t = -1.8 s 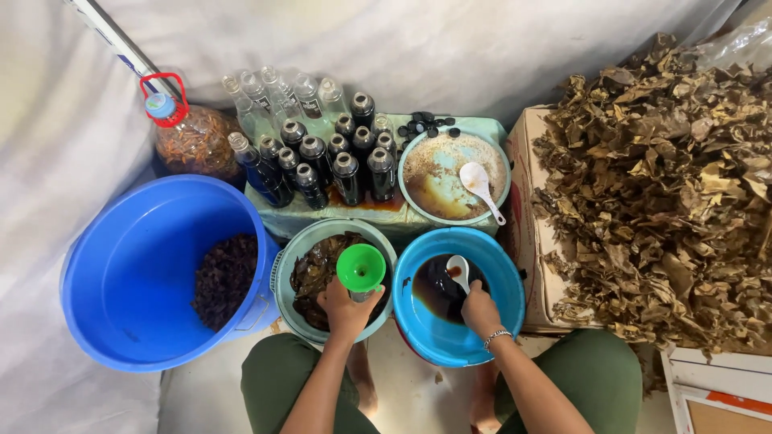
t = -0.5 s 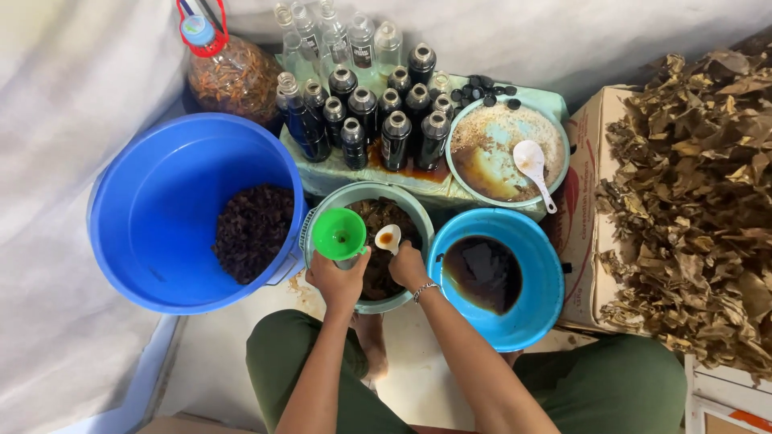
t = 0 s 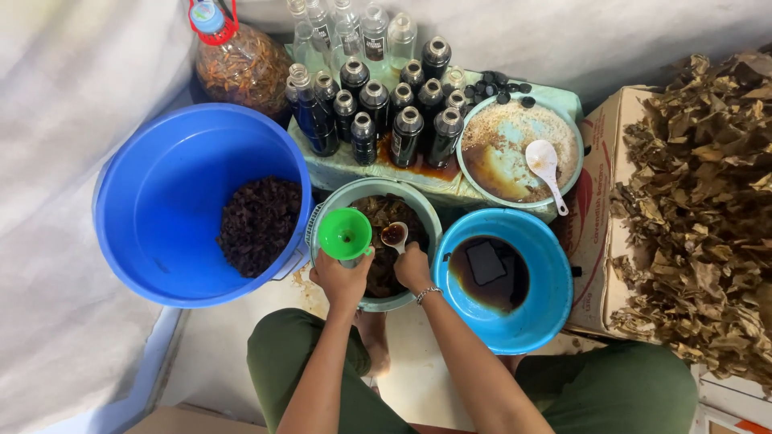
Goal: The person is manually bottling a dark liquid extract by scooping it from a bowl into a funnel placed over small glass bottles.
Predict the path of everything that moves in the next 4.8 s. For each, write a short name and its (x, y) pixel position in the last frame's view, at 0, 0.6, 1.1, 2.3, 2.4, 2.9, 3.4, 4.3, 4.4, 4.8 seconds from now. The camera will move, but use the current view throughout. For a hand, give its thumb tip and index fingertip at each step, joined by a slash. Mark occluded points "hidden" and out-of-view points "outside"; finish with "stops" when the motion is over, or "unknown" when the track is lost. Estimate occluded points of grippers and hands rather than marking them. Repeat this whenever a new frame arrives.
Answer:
white plastic ladle: (394, 236) (412, 218) (376, 230) (372, 237) (371, 238) (406, 220) (401, 240) stops
green plastic funnel: (344, 234) (353, 228) (360, 237) (367, 238) (367, 239) (359, 219) (357, 228) (351, 227) stops
small clear glass bottle: (347, 263) (354, 257) (360, 262) (365, 265) (364, 266) (362, 247) (356, 258) stops
left hand: (376, 250)/(341, 237) (376, 252)/(346, 237) (379, 257)/(357, 234) (385, 258)/(365, 241) (384, 257)/(364, 243) (384, 251)/(354, 229) (374, 252)/(344, 225) stops
right hand: (404, 258)/(408, 254) (431, 261)/(431, 246) (409, 278)/(406, 258) (407, 283)/(397, 263) (408, 282)/(396, 263) (425, 268)/(426, 245) (412, 264)/(415, 254) (405, 265)/(409, 258) (406, 266)/(410, 259) (416, 277)/(417, 263)

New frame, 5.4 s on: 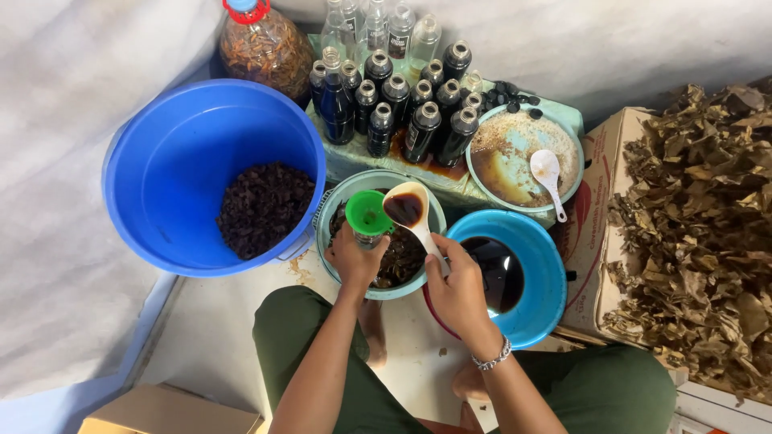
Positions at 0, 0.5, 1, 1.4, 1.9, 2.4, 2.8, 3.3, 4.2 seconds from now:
white plastic ladle: (409, 210) (387, 212) (377, 218) (422, 210) (402, 236) (401, 237) (400, 238) (402, 232) (394, 201)
right hand: (431, 256)/(431, 234) (413, 256)/(409, 232) (412, 263)/(396, 242) (431, 252)/(435, 233) (410, 260)/(412, 250) (406, 260)/(409, 253) (404, 260)/(408, 253) (409, 257)/(413, 248) (422, 245)/(419, 224)

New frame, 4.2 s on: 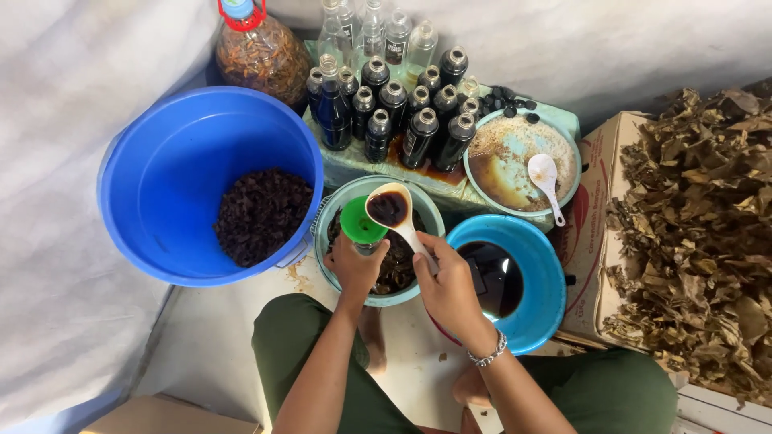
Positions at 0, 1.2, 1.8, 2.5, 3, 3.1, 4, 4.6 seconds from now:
white plastic ladle: (392, 211) (379, 221) (374, 223) (398, 246) (398, 253) stops
right hand: (420, 254)/(417, 234) (408, 267)/(400, 244) (410, 266)/(394, 244) (409, 276)/(411, 260) (403, 276)/(406, 274) stops

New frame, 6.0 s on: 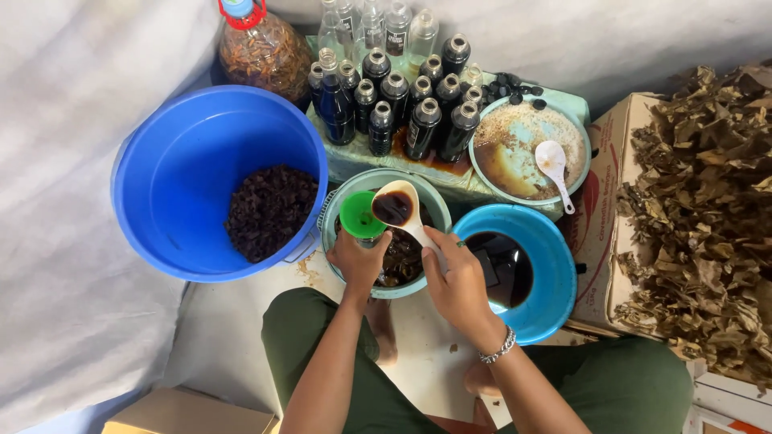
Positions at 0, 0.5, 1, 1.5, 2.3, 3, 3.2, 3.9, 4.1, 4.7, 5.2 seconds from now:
white plastic ladle: (399, 209) (386, 215) (380, 216) (424, 213) (405, 238) (406, 237) (406, 235) (429, 198) (404, 203) (383, 211) (374, 215)
right hand: (429, 249)/(424, 226) (414, 257)/(405, 234) (418, 258)/(397, 242) (436, 246)/(441, 230) (411, 258)/(414, 250) (413, 258)/(414, 249) (414, 255)/(416, 247) (450, 238)/(448, 218) (432, 243)/(428, 221) (412, 253)/(402, 229) (416, 255)/(394, 240)

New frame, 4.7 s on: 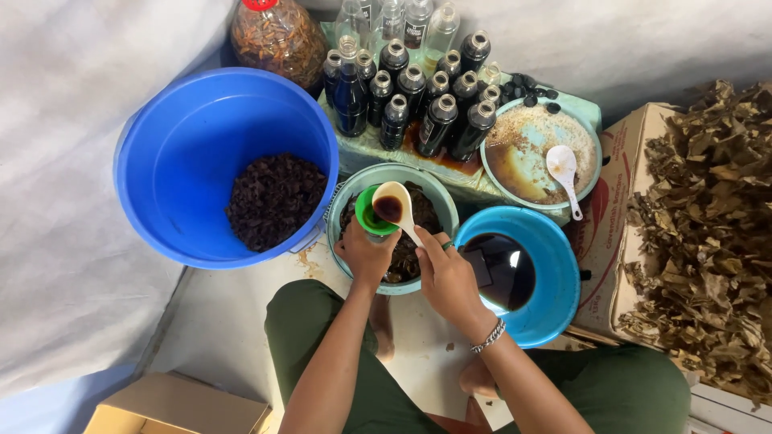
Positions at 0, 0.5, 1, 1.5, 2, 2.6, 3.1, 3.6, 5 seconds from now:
white plastic ladle: (394, 207) (385, 210) (419, 227) (413, 236) (413, 234) (427, 210) (410, 204) (395, 209) (408, 241)
right hand: (421, 251)/(413, 226) (425, 253)/(404, 237) (427, 253)/(430, 240) (418, 258)/(422, 248) (418, 254)/(420, 246) (440, 243)/(440, 227) (435, 250)/(434, 225) (418, 255)/(411, 231) (413, 260)/(417, 252)

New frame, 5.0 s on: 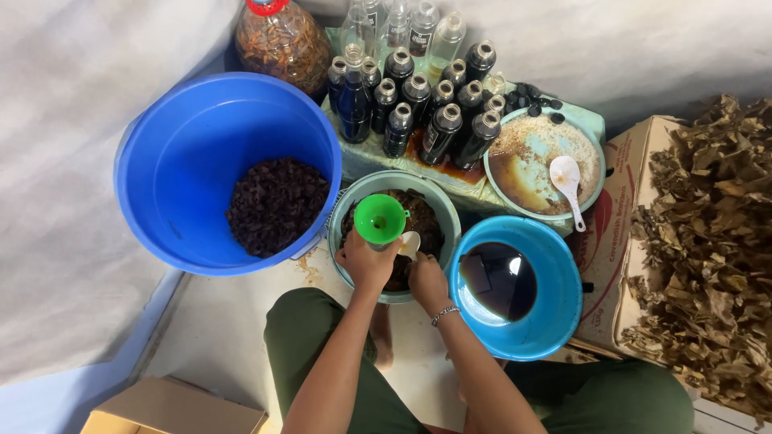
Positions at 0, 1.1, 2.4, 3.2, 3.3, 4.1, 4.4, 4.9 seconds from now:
white plastic ladle: (409, 245) (411, 240) (407, 214) (392, 216) (403, 211) (415, 243) stops
right hand: (414, 264)/(418, 256) (418, 260)/(421, 250) (430, 257)/(427, 234) (438, 256)/(413, 241) (442, 253)/(424, 236) (419, 264)/(422, 254) stops

